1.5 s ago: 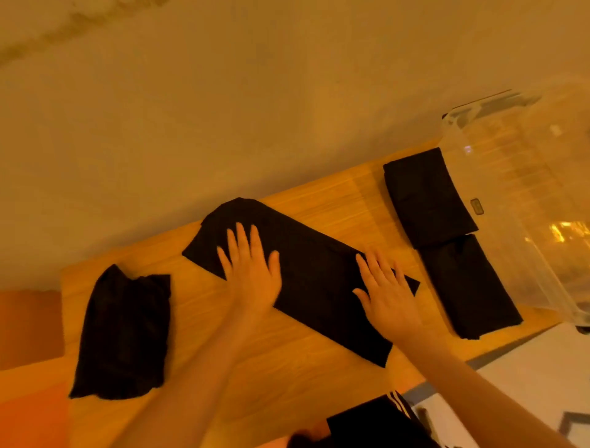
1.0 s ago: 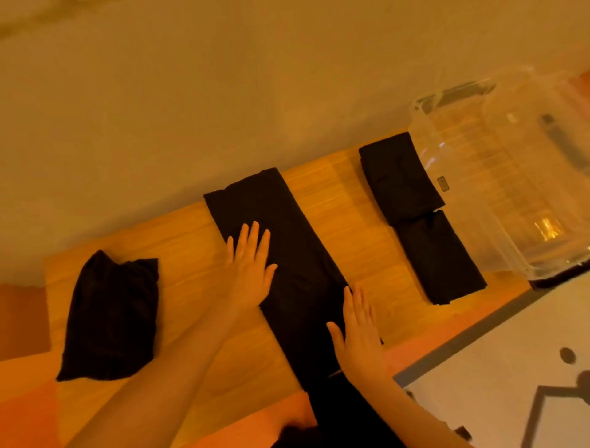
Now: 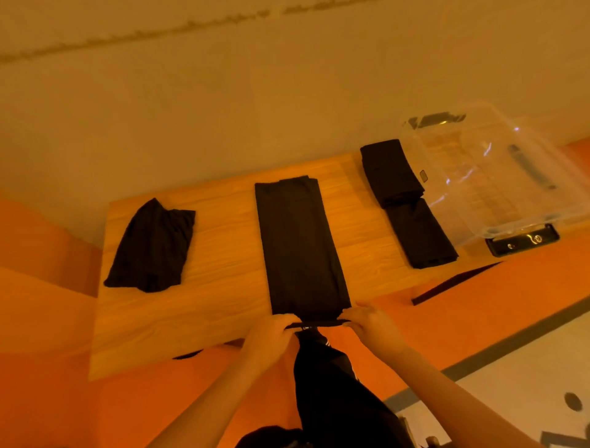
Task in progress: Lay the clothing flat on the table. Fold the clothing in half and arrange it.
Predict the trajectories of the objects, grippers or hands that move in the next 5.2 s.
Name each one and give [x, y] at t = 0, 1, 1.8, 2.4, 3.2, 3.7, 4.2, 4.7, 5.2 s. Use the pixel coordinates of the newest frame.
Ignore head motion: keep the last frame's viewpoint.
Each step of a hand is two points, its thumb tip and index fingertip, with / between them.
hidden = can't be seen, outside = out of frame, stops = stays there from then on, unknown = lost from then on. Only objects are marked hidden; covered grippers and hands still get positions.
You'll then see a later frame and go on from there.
folded black garment: [301, 248] [296, 234] [295, 231] [294, 230] [289, 211] [289, 213] [294, 218] stops
left hand: [294, 322]/[304, 320] [268, 203]/[266, 200] [287, 219]/[279, 207] [289, 215]/[274, 196] [291, 222]/[274, 205] [279, 248]/[273, 250] [257, 213]/[262, 218] [255, 210]/[251, 217] [290, 222]/[274, 214]
right hand: [346, 328]/[336, 316] [311, 198]/[310, 191] [295, 207]/[299, 200] [291, 207]/[297, 191] [302, 216]/[302, 197] [321, 232]/[319, 232] [310, 198]/[309, 196] [311, 199]/[317, 190] [298, 212]/[296, 200]

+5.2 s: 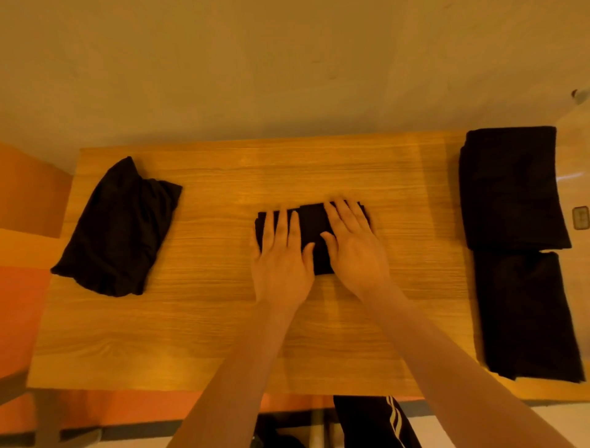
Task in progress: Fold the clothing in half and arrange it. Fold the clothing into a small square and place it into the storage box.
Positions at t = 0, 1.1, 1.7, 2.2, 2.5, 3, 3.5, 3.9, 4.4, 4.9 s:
folded black garment: [313, 238] [341, 256] [450, 345] [524, 355] [542, 332] [551, 327] [550, 302] [550, 302] hidden hidden
left hand: [310, 241]/[292, 216] [334, 240]/[316, 228] [486, 314]/[521, 305] [538, 293]/[530, 268] [551, 273]/[530, 251] [521, 291]/[486, 246] [473, 335]/[470, 271] [327, 252]/[296, 230] [121, 220]/[105, 219] [116, 245]/[104, 229]
right hand: [326, 228]/[329, 202] [342, 271]/[366, 231] [463, 390]/[408, 273] [544, 384]/[539, 360] [581, 375]/[570, 354] [557, 389]/outside [537, 379]/[535, 331] [377, 236]/[386, 234] [150, 179]/[223, 166] [103, 190]/[122, 142]

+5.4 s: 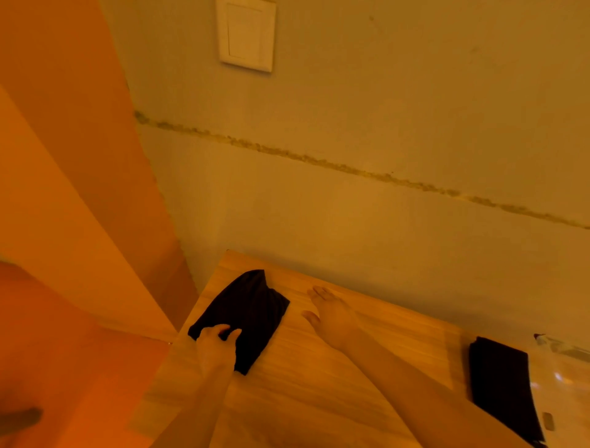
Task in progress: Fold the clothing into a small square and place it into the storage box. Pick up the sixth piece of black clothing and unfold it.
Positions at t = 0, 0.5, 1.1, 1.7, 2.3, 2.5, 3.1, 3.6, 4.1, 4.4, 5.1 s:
black sleeveless top: [242, 316] [248, 326] [362, 207] [432, 222] [423, 211] [452, 184] [426, 208] [377, 225] [377, 297] [394, 323] [487, 361]
left hand: [238, 329]/[232, 329] [263, 272]/[261, 283] [370, 68]/[362, 88] outside outside [523, 16]/[500, 23] outside [397, 110]/[408, 107] [450, 193]/[446, 169] [468, 253]/[456, 269] [572, 288]/[586, 342]
right hand: [309, 313]/[309, 283] [288, 300]/[289, 265] [410, 109]/[411, 126] outside outside/[549, 38] outside [551, 74]/[564, 27] [462, 72]/[451, 75] [465, 144]/[458, 158] [472, 218]/[454, 192] outside

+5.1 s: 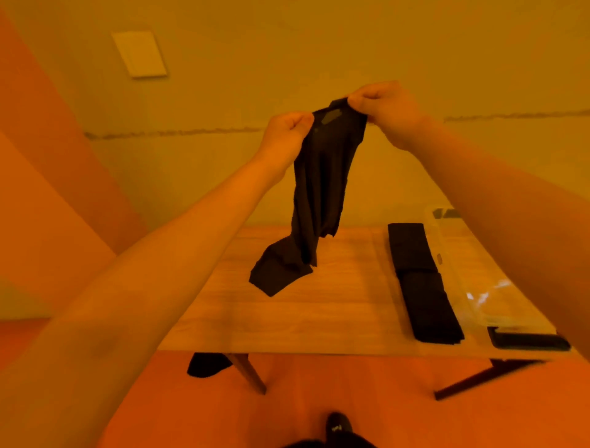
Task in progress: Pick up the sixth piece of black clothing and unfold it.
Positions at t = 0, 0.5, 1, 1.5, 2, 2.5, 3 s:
black sleeveless top: [318, 189] [287, 237] [284, 214] [300, 192] [307, 158] [308, 125] [302, 122]
left hand: [309, 119]/[307, 135] [269, 165]/[276, 171] [235, 237]/[255, 228] [188, 91]/[183, 109] [182, 31]/[180, 39] outside/[184, 2] [169, 7]/outside
right hand: [342, 102]/[343, 107] [323, 104]/[320, 113] [338, 82]/[345, 89] [397, 113]/[411, 114] [417, 57]/[421, 59] [421, 19]/[420, 22] [430, 2]/[434, 5]

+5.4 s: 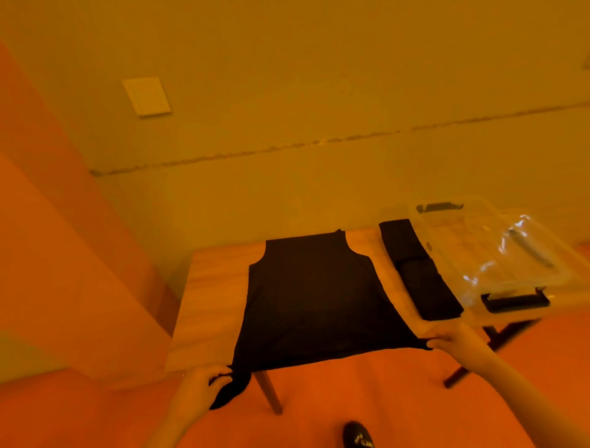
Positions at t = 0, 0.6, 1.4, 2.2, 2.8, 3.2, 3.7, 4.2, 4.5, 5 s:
black sleeveless top: [313, 300] [312, 315] [312, 305] [304, 283] [308, 286] [311, 285] [312, 287] [311, 290] [311, 305] [302, 248]
left hand: [231, 375]/[240, 370] [218, 377]/[217, 395] [228, 294]/[234, 304] [275, 293]/[271, 298] [289, 263]/[287, 249] [269, 257]/[262, 245] [257, 307]/[247, 306] [267, 343]/[262, 327] [243, 397]/[260, 359] [216, 227]/[219, 227]
right hand: [431, 347]/[426, 349] [432, 357]/[437, 370] [407, 282]/[401, 285] [337, 278]/[337, 266] [323, 252]/[326, 239] [344, 243]/[350, 235] [363, 288]/[364, 281] [367, 336]/[368, 315] [405, 377]/[378, 344] [380, 223]/[378, 222]

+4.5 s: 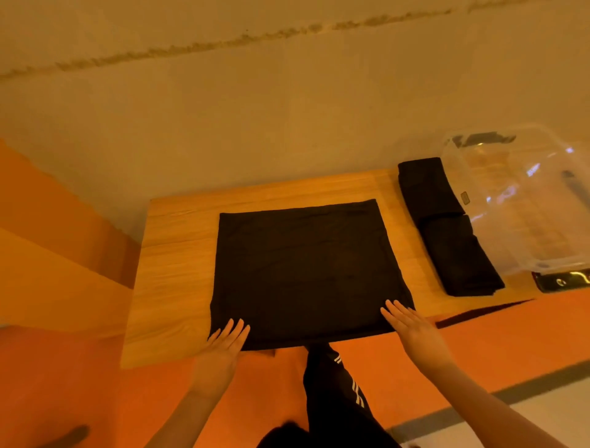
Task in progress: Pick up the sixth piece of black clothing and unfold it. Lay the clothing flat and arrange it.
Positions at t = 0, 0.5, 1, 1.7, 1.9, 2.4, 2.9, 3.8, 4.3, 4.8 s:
black sleeveless top: [306, 274] [296, 217] [273, 213] [294, 263] [297, 255] [297, 233] [296, 237] [297, 235] [296, 237] [298, 241]
left hand: [225, 387]/[243, 342] [152, 184]/[159, 182] [100, 163]/[105, 155] [173, 209]/[173, 207] [200, 206]/[200, 208] [209, 187]/[199, 181] [231, 274]/[219, 269] [218, 286]/[214, 284] [221, 281]/[221, 286] [276, 326]/[266, 300]
right hand: [419, 361]/[389, 321] [424, 176]/[419, 173] [462, 145]/[449, 135] [407, 178]/[402, 175] [376, 183]/[378, 189] [359, 165]/[359, 154] [370, 243]/[379, 241] [384, 265]/[382, 264] [390, 276]/[390, 272] [355, 284]/[357, 259]

